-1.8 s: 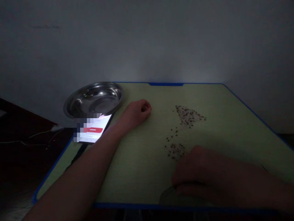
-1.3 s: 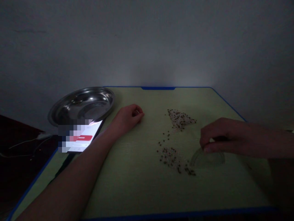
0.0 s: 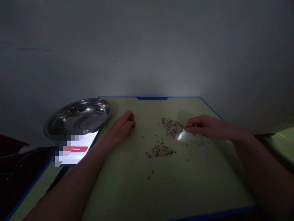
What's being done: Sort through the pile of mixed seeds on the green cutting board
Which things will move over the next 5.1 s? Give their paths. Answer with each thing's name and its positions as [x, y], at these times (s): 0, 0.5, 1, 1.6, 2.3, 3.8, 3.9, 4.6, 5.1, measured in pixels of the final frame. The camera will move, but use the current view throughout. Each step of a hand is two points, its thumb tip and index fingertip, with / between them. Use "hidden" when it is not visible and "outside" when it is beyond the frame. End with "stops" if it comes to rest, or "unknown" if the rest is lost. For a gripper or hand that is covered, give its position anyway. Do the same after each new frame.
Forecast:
clear plastic protractor: [191, 138] [196, 146] [202, 136] [199, 163] [184, 180] [184, 181] [180, 180] [153, 167] [161, 196]
left hand: [133, 123]/[133, 123] [130, 126]/[132, 127] [130, 126]/[133, 127] [138, 124]/[136, 125] [138, 122]/[135, 128] stops
right hand: [185, 131]/[189, 135] [192, 141]/[200, 143] [202, 130]/[211, 134] [195, 154]/[207, 157] [179, 168]/[190, 175] [180, 168]/[193, 173] [176, 169]/[187, 175] [155, 158]/[152, 163] [154, 184]/[159, 189]

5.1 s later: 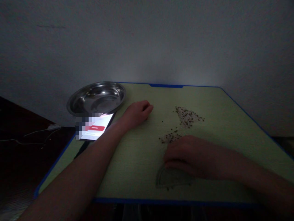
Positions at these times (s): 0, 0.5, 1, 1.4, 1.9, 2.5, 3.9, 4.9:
clear plastic protractor: [174, 177] [177, 189] [185, 124] [164, 147] [183, 117] [184, 111] [175, 104] [151, 128]
small scatter of mixed seeds: [171, 138] [171, 138] [171, 138] [174, 133] [179, 127] [176, 126] stops
left hand: [152, 108]/[148, 114] [152, 107]/[149, 113] [151, 109]/[149, 112] [151, 106]/[148, 112] [151, 108]/[148, 110] [150, 106]/[148, 111] [147, 103]/[147, 107] [140, 96]/[144, 102]
right hand: [167, 165]/[171, 170] [168, 178]/[173, 183] [187, 112]/[191, 123] [162, 139]/[165, 141] [183, 109]/[183, 112] [190, 101]/[188, 106] [175, 97]/[172, 97] [147, 120]/[146, 121]

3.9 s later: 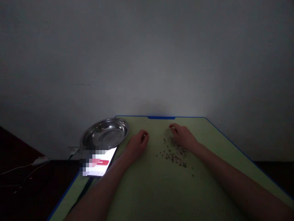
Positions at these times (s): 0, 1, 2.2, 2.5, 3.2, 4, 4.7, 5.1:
clear plastic protractor: [172, 135] [153, 159] [155, 173] [141, 181] [181, 169] [190, 180] [185, 178] [185, 181]
left hand: [148, 136]/[148, 139] [143, 131]/[146, 135] [145, 133]/[148, 138] [146, 133]/[147, 138] [147, 133]/[149, 139] [148, 133]/[150, 140] stops
right hand: [171, 129]/[169, 128] [148, 152]/[148, 153] [154, 169]/[153, 170] [140, 172]/[138, 173] [177, 162]/[179, 167] [184, 173]/[187, 178] [179, 171]/[182, 176] [177, 172]/[182, 178]

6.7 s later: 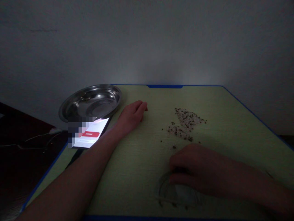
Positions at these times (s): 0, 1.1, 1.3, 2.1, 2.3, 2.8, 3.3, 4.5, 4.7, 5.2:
clear plastic protractor: [178, 192] [201, 139] [201, 136] [203, 146] [209, 152] [213, 165] [212, 171] [197, 149] [198, 149] [209, 160]
left hand: [146, 104]/[146, 113] [147, 105]/[146, 113] [146, 105]/[146, 113] [149, 108]/[145, 117] [149, 108]/[145, 118] [149, 109]/[146, 117] stops
right hand: [171, 181]/[178, 181] [195, 129]/[201, 135] [198, 128]/[204, 133] [199, 138]/[208, 142] [204, 144]/[212, 148] [205, 159]/[208, 159] [206, 164]/[207, 164] [191, 143]/[194, 147] [192, 144]/[196, 148] [198, 155]/[201, 158]

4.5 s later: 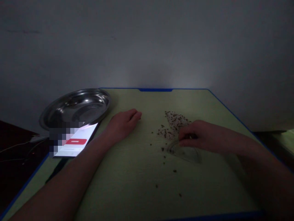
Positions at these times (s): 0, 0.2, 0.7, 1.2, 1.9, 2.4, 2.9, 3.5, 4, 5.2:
clear plastic protractor: [185, 151] [185, 151] [195, 162] [182, 150] [174, 173] [167, 211] [188, 133] [176, 143] [175, 152] [192, 164]
small scatter of mixed seeds: [166, 139] [166, 139] [167, 137] [166, 137] [166, 138] [166, 138] [166, 138] [163, 141] [160, 150] [159, 147]
right hand: [179, 146]/[183, 149] [180, 146]/[184, 150] [185, 157]/[188, 160] [175, 143]/[179, 147] [167, 164]/[170, 166] [159, 208]/[164, 210] [182, 122]/[187, 129] [171, 132]/[179, 138] [169, 141]/[178, 146] [181, 156]/[189, 160]

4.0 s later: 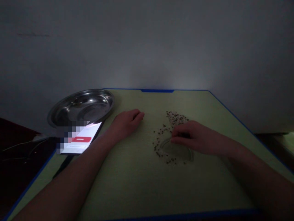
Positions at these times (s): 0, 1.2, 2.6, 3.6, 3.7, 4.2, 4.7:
clear plastic protractor: [177, 150] [193, 161] [186, 165] [169, 206] [172, 182] [161, 160] [180, 128]
small scatter of mixed seeds: [162, 147] [161, 144] [161, 144] [161, 144] [161, 144] [163, 138] [169, 131]
right hand: [171, 139]/[179, 145] [182, 154]/[190, 158] [176, 156]/[182, 160] [164, 199]/[172, 199] [166, 173]/[175, 178] [157, 148]/[160, 153] [178, 116]/[179, 122]

